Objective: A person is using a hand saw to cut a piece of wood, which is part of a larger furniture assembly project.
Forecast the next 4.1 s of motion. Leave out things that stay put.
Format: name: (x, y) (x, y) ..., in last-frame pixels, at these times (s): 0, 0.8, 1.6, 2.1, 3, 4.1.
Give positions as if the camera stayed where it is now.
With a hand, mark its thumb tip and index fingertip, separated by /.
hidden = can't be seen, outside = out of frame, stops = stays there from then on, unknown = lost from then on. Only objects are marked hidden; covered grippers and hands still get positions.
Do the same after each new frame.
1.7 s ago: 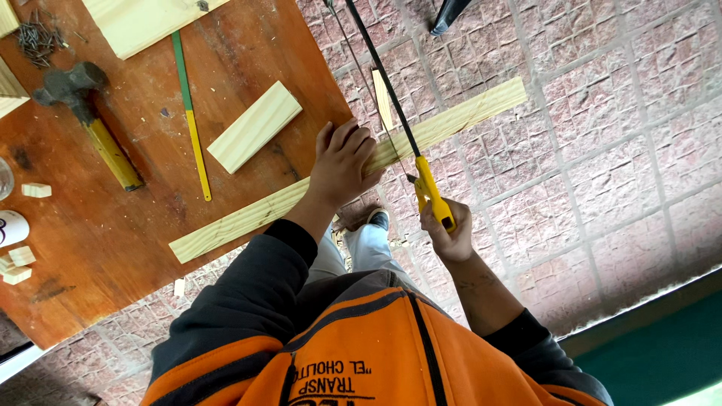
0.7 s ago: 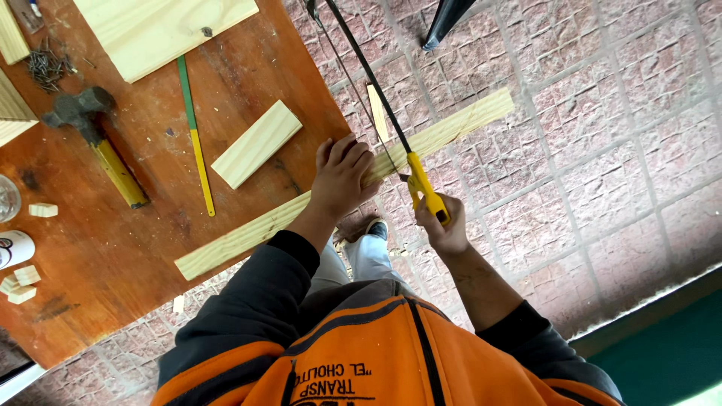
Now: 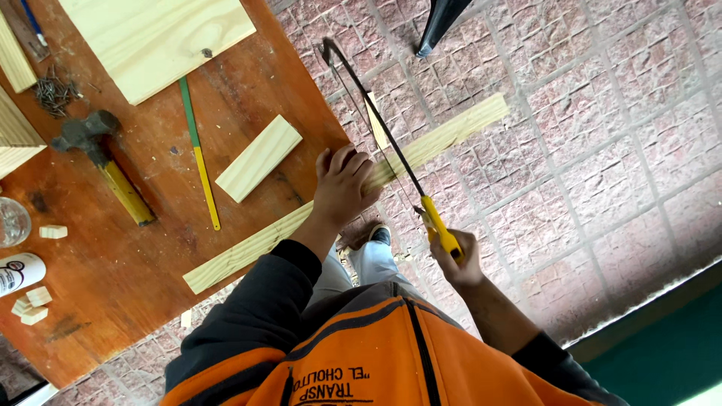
hacksaw with yellow handle: (396, 151) (403, 153) (390, 131) (397, 155) (397, 146) (398, 134)
right hand: (430, 240)/(433, 257) (432, 243)/(434, 259) (423, 219)/(427, 237) (433, 246)/(436, 260) (434, 238)/(438, 257) (428, 234)/(430, 249)

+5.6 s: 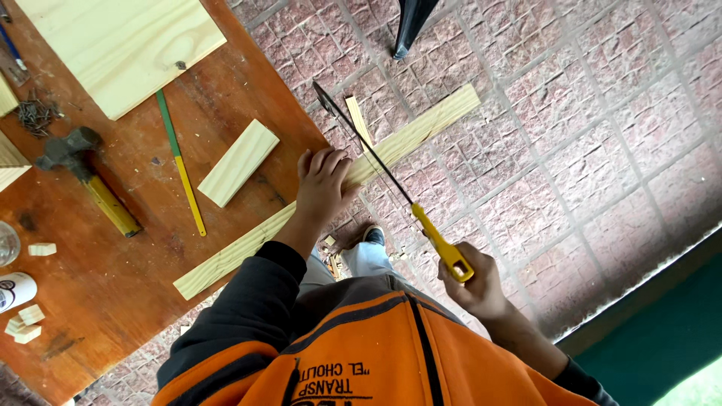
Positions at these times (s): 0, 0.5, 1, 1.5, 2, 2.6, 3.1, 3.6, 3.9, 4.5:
hacksaw with yellow handle: (389, 176) (398, 167) (388, 171) (380, 172) (351, 120) (352, 114) (410, 190) (354, 124) (342, 100) (386, 177)
right hand: (438, 269)/(437, 269) (438, 247)/(439, 250) (429, 246)/(429, 247) (413, 248)/(414, 224) (375, 174)/(372, 165) (378, 172)/(377, 159) (452, 269)/(451, 252) (381, 186)/(377, 174) (364, 157)/(359, 144) (432, 256)/(436, 233)

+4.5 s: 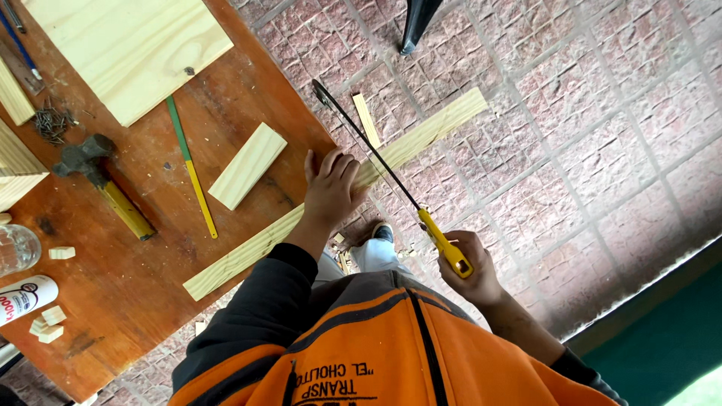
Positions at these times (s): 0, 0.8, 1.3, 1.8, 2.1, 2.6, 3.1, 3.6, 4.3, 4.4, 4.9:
hacksaw with yellow handle: (394, 178) (361, 146) (379, 163) (372, 142) (357, 125) (371, 144) (389, 165) (399, 188) (378, 162) (358, 139) (378, 133)
right hand: (440, 258)/(445, 235) (411, 220)/(412, 200) (424, 240)/(427, 221) (412, 222)/(416, 205) (406, 212)/(410, 192) (416, 221)/(420, 201) (430, 236)/(434, 217) (446, 258)/(453, 242) (425, 238)/(427, 221) (410, 220)/(411, 201) (419, 217)/(424, 200)

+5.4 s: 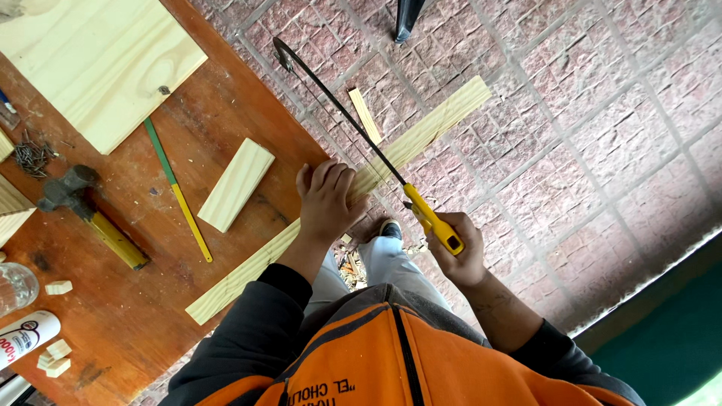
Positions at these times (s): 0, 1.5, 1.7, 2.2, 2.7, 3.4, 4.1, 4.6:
hacksaw with yellow handle: (372, 145) (380, 165) (335, 123) (354, 155) (376, 164) (383, 184) (330, 111) (388, 176)
right hand: (427, 233)/(432, 218) (424, 232)/(414, 205) (371, 184)/(358, 159) (395, 222)/(384, 192) (422, 223)/(410, 195) (435, 260)/(423, 229) (367, 176)/(353, 148) (442, 243)/(425, 211)

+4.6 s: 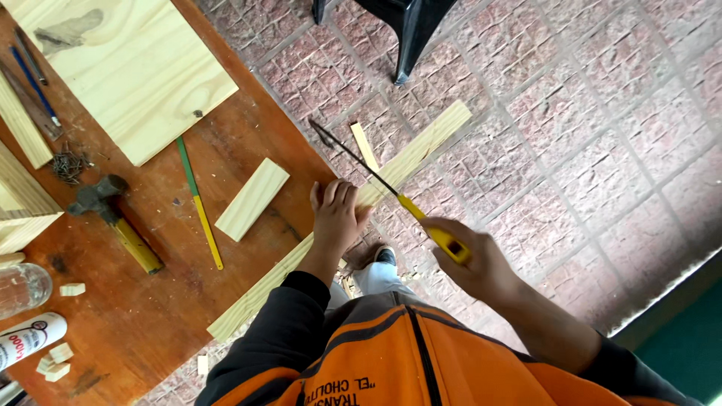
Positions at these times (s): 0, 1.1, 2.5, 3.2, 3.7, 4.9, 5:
hacksaw with yellow handle: (390, 189) (368, 152) (369, 198) (373, 192) (362, 175) (380, 173) (367, 164)
left hand: (370, 210)/(355, 192) (373, 214)/(362, 194) (341, 236)/(350, 208) (356, 222)/(362, 195) (361, 216)/(363, 198) stops
right hand: (436, 249)/(422, 221) (395, 222)/(400, 230) (413, 272)/(415, 278) (418, 276)/(424, 280) (404, 257)/(409, 268) (421, 255)/(422, 270) (408, 243)/(410, 257)

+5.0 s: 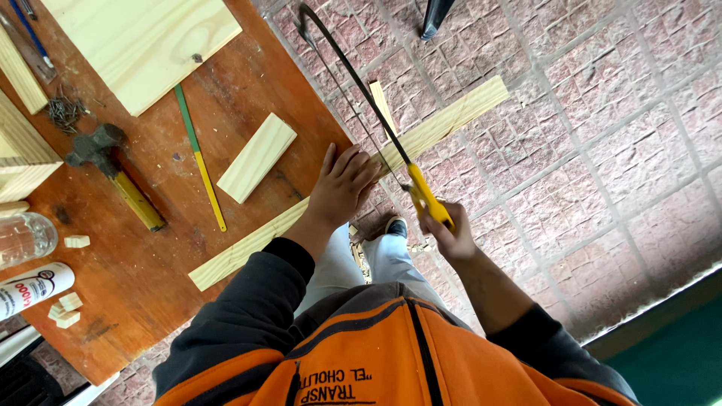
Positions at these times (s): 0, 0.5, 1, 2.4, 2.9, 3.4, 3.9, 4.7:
hacksaw with yellow handle: (385, 125) (375, 118) (383, 118) (407, 166) (395, 135) (407, 153) (409, 160) (370, 115)
right hand: (424, 216)/(425, 232) (412, 213)/(417, 226) (418, 210)/(420, 226) (443, 246)/(444, 261) (432, 227)/(431, 242) (438, 235)/(438, 241) (440, 243)/(441, 257) (411, 209)/(415, 222)

